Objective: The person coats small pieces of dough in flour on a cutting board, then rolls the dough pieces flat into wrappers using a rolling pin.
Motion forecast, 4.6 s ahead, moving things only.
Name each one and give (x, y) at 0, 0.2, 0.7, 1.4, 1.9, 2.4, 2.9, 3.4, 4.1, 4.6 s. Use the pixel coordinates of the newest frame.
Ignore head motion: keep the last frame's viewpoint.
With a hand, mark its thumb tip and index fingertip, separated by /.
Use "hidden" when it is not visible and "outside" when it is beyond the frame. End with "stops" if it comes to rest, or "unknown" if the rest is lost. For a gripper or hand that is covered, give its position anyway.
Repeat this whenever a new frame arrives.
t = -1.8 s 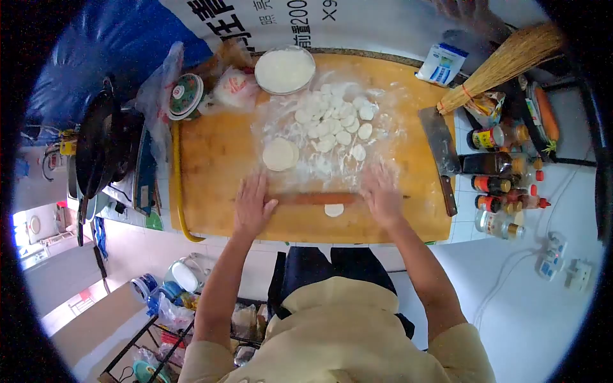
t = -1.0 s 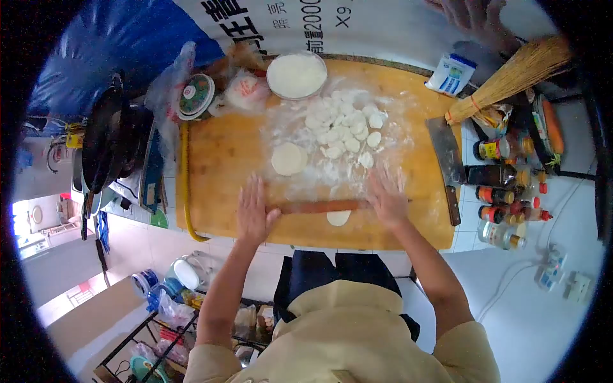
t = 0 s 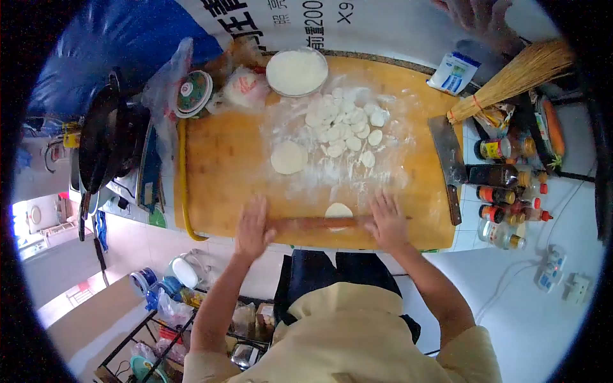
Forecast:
wooden rolling pin: (321, 223) (320, 204) (318, 224) (315, 230) (306, 239) (306, 242) (318, 237) (325, 212) (323, 199) (319, 208)
small dough piece: (338, 216) (336, 217) (336, 212) (334, 214) (323, 205) (288, 158) stops
small dough piece: hidden hidden hidden hidden hidden (341, 146) (343, 181) (337, 205) (335, 210) (335, 209)
left hand: (275, 231)/(263, 200) (270, 196)/(256, 165) (273, 231)/(263, 199) (269, 237)/(268, 226) (265, 249)/(261, 244) (265, 252)/(263, 246) (274, 242)/(272, 236) (272, 222)/(270, 207) (280, 206)/(264, 173) (277, 212)/(261, 178)
right hand: (366, 223)/(371, 196) (370, 201)/(376, 173) (366, 232)/(367, 205) (352, 225)/(354, 200) (327, 200)/(329, 194) (337, 155)/(337, 145) (341, 188)/(338, 177) (381, 201)/(378, 187) (369, 191)/(372, 167) (369, 206)/(370, 181)

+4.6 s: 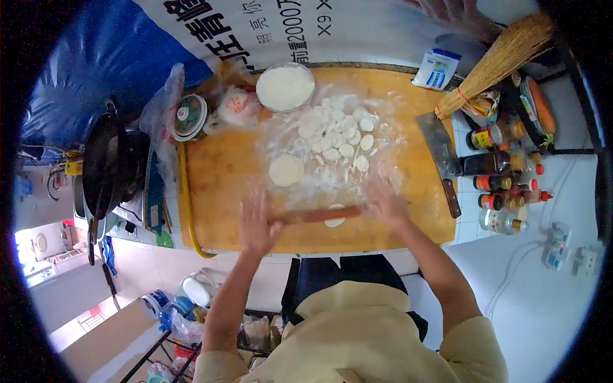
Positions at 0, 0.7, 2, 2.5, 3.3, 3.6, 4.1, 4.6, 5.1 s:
wooden rolling pin: (320, 215) (318, 203) (316, 201) (314, 238) (317, 248) (321, 247) (327, 233) (327, 219) (321, 209)
small dough piece: (335, 215) (333, 215) (330, 213) (329, 213) (284, 169) stops
small dough piece: hidden hidden hidden hidden (327, 143) (335, 181) (336, 213) (337, 212) (334, 216)
left hand: (279, 223)/(261, 193) (274, 199)/(252, 170) (271, 199)/(256, 172) (275, 248)/(273, 242) (277, 258)/(274, 253) (278, 256)/(276, 251) (284, 239)/(282, 233) (284, 236)/(272, 207) (281, 218)/(263, 187)
right hand: (368, 209)/(367, 185) (364, 197)/(368, 173) (365, 189)/(368, 162) (331, 210)/(329, 194) (328, 147)/(327, 136) (342, 182)/(338, 175) (339, 213)/(332, 205) (373, 205)/(373, 184) (366, 196)/(366, 173)

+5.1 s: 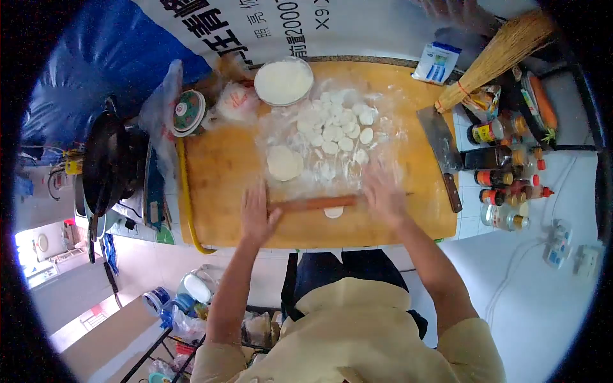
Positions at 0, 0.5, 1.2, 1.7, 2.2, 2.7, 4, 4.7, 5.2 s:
wooden rolling pin: (320, 203) (319, 203) (318, 196) (315, 203) (314, 215) (312, 235) (323, 238) (329, 214) (328, 207)
small dough piece: (333, 211) (334, 211) (332, 207) (329, 208) (328, 203) (327, 207) (284, 164) stops
small dough piece: hidden hidden hidden hidden hidden hidden (343, 192) (341, 207) (338, 212)
right hand: (365, 190)/(366, 167) (367, 195)/(371, 170) (367, 188)/(368, 163) (368, 196)/(367, 174) (369, 212)/(366, 189) (331, 203)/(332, 191) (347, 196)/(341, 186) (376, 201)/(375, 181) (368, 199)/(370, 176)

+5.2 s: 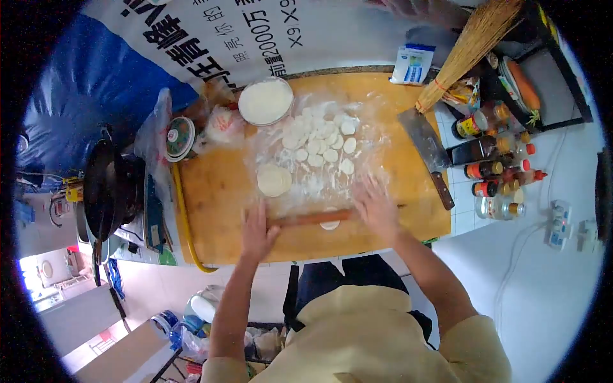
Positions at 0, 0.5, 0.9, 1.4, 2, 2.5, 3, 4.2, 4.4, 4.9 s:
wooden rolling pin: (319, 218) (316, 213) (312, 219) (315, 236) (309, 210) (309, 223) (312, 228) (308, 249) (312, 248) (317, 243)
small dough piece: (329, 222) (329, 221) (328, 218) (328, 217) (327, 218) (327, 215) (264, 185) stops
small dough piece: (315, 160) (315, 160) (315, 160) (315, 160) (315, 160) (315, 160) (315, 160) (312, 161) (310, 178) (324, 187)
left hand: (279, 231)/(264, 202) (272, 217)/(251, 190) (272, 230)/(254, 202) (277, 257)/(262, 229) (267, 219)/(246, 193) (269, 241)/(251, 213) (271, 245)/(265, 227) (271, 267)/(268, 261) (273, 263)/(270, 257) (278, 254)/(278, 246)
right hand: (357, 206)/(357, 184) (359, 202)/(359, 182) (358, 203)/(359, 180) (361, 223)/(357, 199) (354, 194)/(350, 170) (361, 206)/(355, 185) (361, 211)/(356, 189) (316, 163)/(317, 157) (315, 183)/(313, 175) (327, 195)/(328, 179)

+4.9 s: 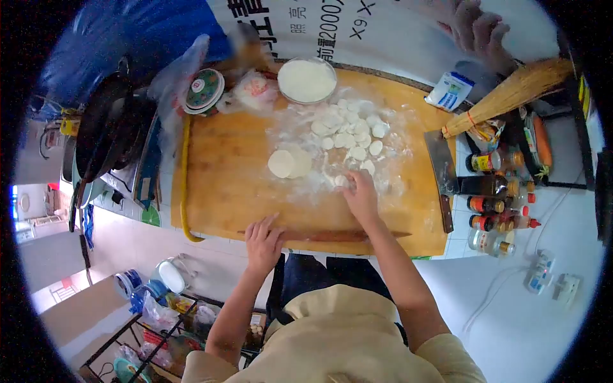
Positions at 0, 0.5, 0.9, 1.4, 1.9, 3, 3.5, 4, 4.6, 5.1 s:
wooden rolling pin: (324, 236) (321, 223) (328, 219) (326, 207) (321, 203) (320, 196) (314, 216) (312, 220) (311, 230) (311, 239)
small dough piece: (341, 181) (337, 211) (338, 212) (336, 213) (335, 212) (334, 209) (333, 206) (332, 207) (329, 208) (322, 203)
left hand: (280, 238)/(282, 230) (270, 228)/(269, 217) (287, 226)/(275, 194) (283, 215)/(271, 181) (282, 204)/(265, 171) (271, 194)/(259, 161) (269, 229)/(260, 197) (266, 234)/(259, 202) (264, 236)/(263, 223) (268, 247)/(265, 241)
right hand: (342, 190)/(348, 174) (361, 212)/(359, 200) (368, 206)/(370, 183) (366, 199)/(369, 173) (367, 196)/(368, 176) (364, 197)/(368, 170) (365, 212)/(363, 189) (361, 220)/(360, 195) (351, 224)/(356, 203) (324, 198)/(327, 193)

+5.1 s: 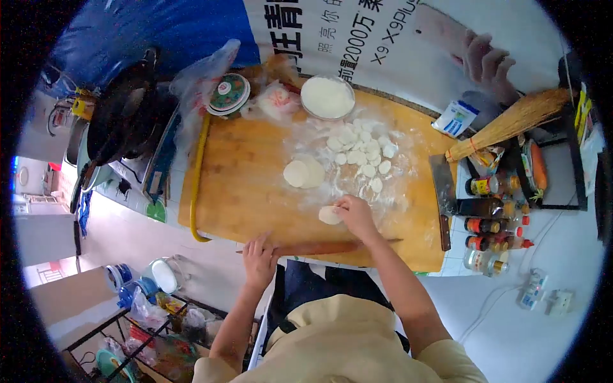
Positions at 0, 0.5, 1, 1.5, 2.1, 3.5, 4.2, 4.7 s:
wooden rolling pin: (319, 248) (318, 252) (321, 247) (326, 230) (330, 222) (329, 212) (326, 220) (330, 206)
small dough piece: (330, 214) (300, 174) stops
small dough piece: hidden (344, 157) (347, 201) (342, 224) (342, 228) (340, 225) stops
left hand: (276, 253)/(274, 246) (275, 259)/(272, 253) (278, 248)/(277, 242) (276, 233)/(273, 224) (289, 227)/(279, 194) (285, 207)/(276, 174) (280, 220)/(278, 186) (286, 193)/(280, 160)
right hand: (334, 210)/(337, 206) (344, 162)/(341, 155) (350, 210)/(352, 200) (372, 226)/(370, 214) (372, 222)/(378, 200) (376, 207)/(380, 185) (371, 224)/(376, 202) (375, 206)/(382, 184)

